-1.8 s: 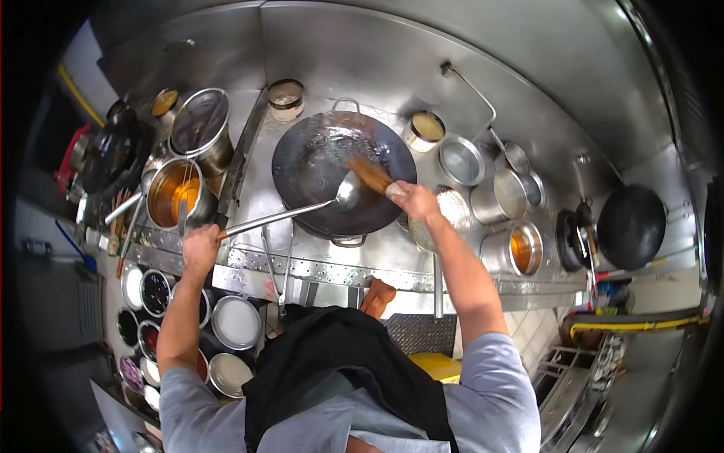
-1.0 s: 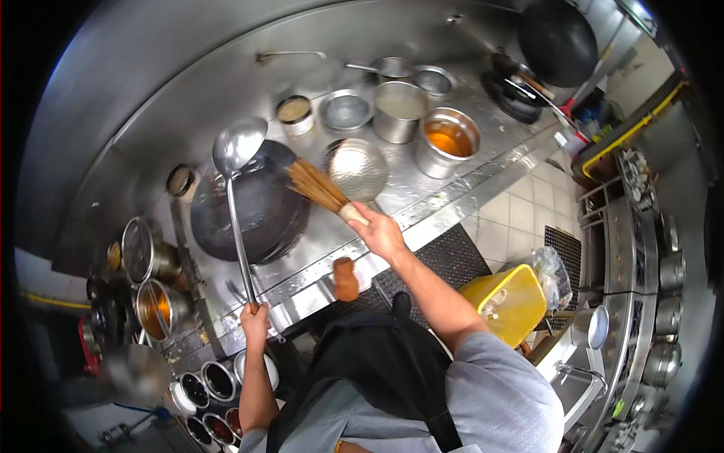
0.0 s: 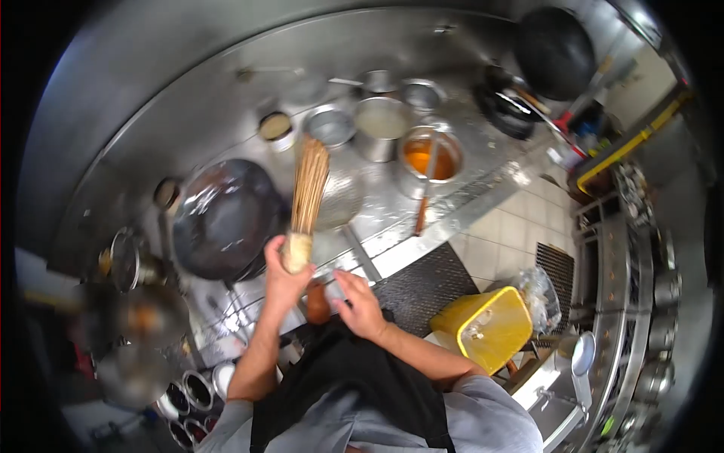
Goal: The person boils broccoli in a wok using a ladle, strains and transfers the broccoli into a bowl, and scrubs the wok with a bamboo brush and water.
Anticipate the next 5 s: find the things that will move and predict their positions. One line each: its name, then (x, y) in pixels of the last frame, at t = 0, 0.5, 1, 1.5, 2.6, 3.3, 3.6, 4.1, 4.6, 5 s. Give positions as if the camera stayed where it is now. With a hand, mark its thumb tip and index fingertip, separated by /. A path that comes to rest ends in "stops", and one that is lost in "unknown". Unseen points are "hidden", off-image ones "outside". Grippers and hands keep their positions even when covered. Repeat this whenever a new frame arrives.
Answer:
large black two-handled wok: (226, 220) (226, 220) (226, 220) (226, 221) (228, 223) (230, 223) (230, 223) (232, 222) (232, 224) (226, 244)
bamboo wok brush: (307, 206) (230, 202) (256, 222) (239, 247) (216, 202) (224, 226) (240, 236) (232, 232) (221, 218) (185, 257)
orange cloth: (317, 302) (312, 295) (258, 283) (249, 277) (247, 280) (246, 279) (246, 278) (246, 281) (247, 280) (244, 305)
left hand: (310, 264)/(286, 239) (219, 224)/(217, 213) (232, 251)/(233, 230) (212, 265)/(217, 246) (204, 226)/(205, 217) (211, 247)/(212, 236) (223, 263)/(224, 251) (221, 261)/(220, 251) (209, 247)/(208, 232) (161, 285)/(162, 258)
right hand: (336, 301)/(337, 275) (305, 302)/(313, 287) (252, 262)/(249, 275) (240, 268)/(239, 271) (236, 269)/(235, 272) (237, 273)/(237, 276) (237, 272)/(238, 273) (238, 272)/(236, 275) (240, 272)/(240, 273) (238, 290)/(233, 293)

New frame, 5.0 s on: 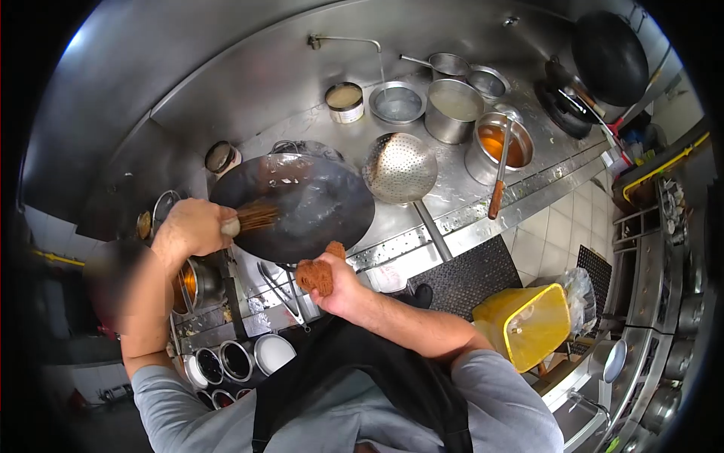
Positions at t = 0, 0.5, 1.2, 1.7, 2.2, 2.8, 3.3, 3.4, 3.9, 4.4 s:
large black two-handled wok: (294, 208) (300, 195) (291, 187) stops
steel ladle with wooden handle: (503, 160) (503, 160) (503, 160) (503, 160) (463, 137) (416, 115) (383, 161) (373, 182) (414, 123) (415, 115)
bamboo wok brush: (249, 219) (254, 180) (255, 283) (258, 284) stops
orange cloth: (318, 273) (323, 283) (317, 248) (382, 271) stops
left hand: (228, 246)/(231, 215) (236, 229)/(243, 189) (269, 303)/(252, 297) (259, 287)/(250, 278) (281, 312)/(277, 305) (305, 307)/(303, 301) (309, 244)/(304, 245) (307, 245)/(302, 245) (300, 306)/(294, 296) (310, 358)/(304, 349)
right hand: (317, 256)/(309, 259) (322, 265)/(309, 276) (301, 239)/(306, 246) (430, 242)/(450, 220) (452, 187)/(451, 183) (429, 122)/(426, 123) (436, 176)/(412, 183) (428, 199)/(405, 206) (444, 168)/(440, 150) (423, 119)/(424, 120)

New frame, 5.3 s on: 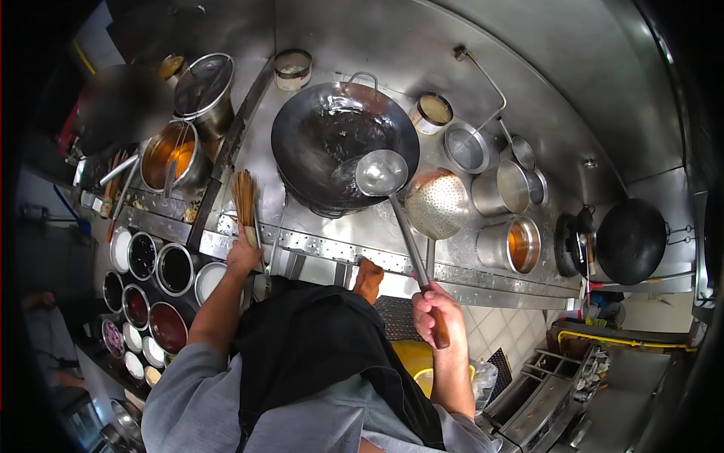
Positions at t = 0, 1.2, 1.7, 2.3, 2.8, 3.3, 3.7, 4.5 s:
steel ladle with wooden handle: (405, 230) (517, 264) stops
bamboo wok brush: (246, 206) (359, 176) (341, 170) (328, 139) (308, 131) (311, 125) (323, 175) (265, 97)
left hand: (258, 251)/(236, 223) (332, 192)/(339, 180) (314, 188)/(326, 176) (309, 152)/(309, 149) (285, 143)/(294, 134) (291, 136)/(300, 127) (298, 182)/(308, 172) (245, 118)/(250, 99)
right hand: (430, 294)/(417, 276) (350, 221)/(358, 198) (328, 215)/(331, 214) (321, 217)/(328, 218) (326, 216)/(330, 216) (328, 216)/(330, 215) (330, 217)/(331, 217) (335, 223)/(336, 224)

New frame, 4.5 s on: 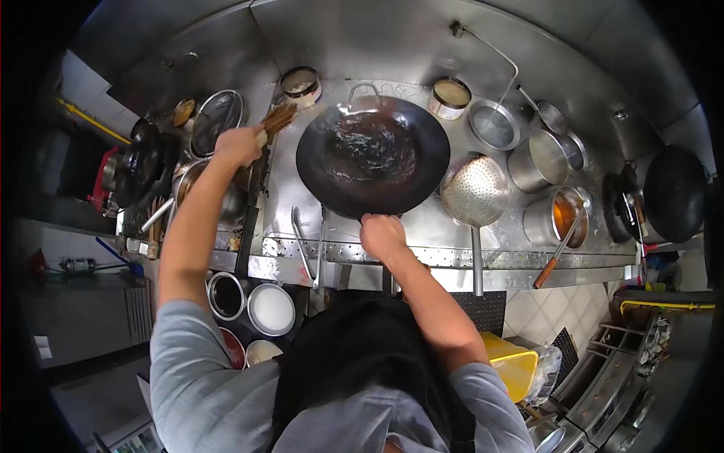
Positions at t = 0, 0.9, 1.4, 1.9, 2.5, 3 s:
large black two-handled wok: (372, 157) (394, 163) (367, 163) (366, 148) stops
bamboo wok brush: (273, 123) (256, 199) (254, 51) (355, 116) (383, 152) (370, 142)
left hand: (258, 148)/(259, 129) (260, 239)/(244, 217) (251, 84)/(235, 66) (356, 145)/(345, 130) (371, 185)/(366, 163) (361, 174)/(353, 151)
right hand: (368, 230)/(370, 230) (398, 246)/(406, 252) (361, 236)/(368, 238) (345, 221)/(351, 220) stops

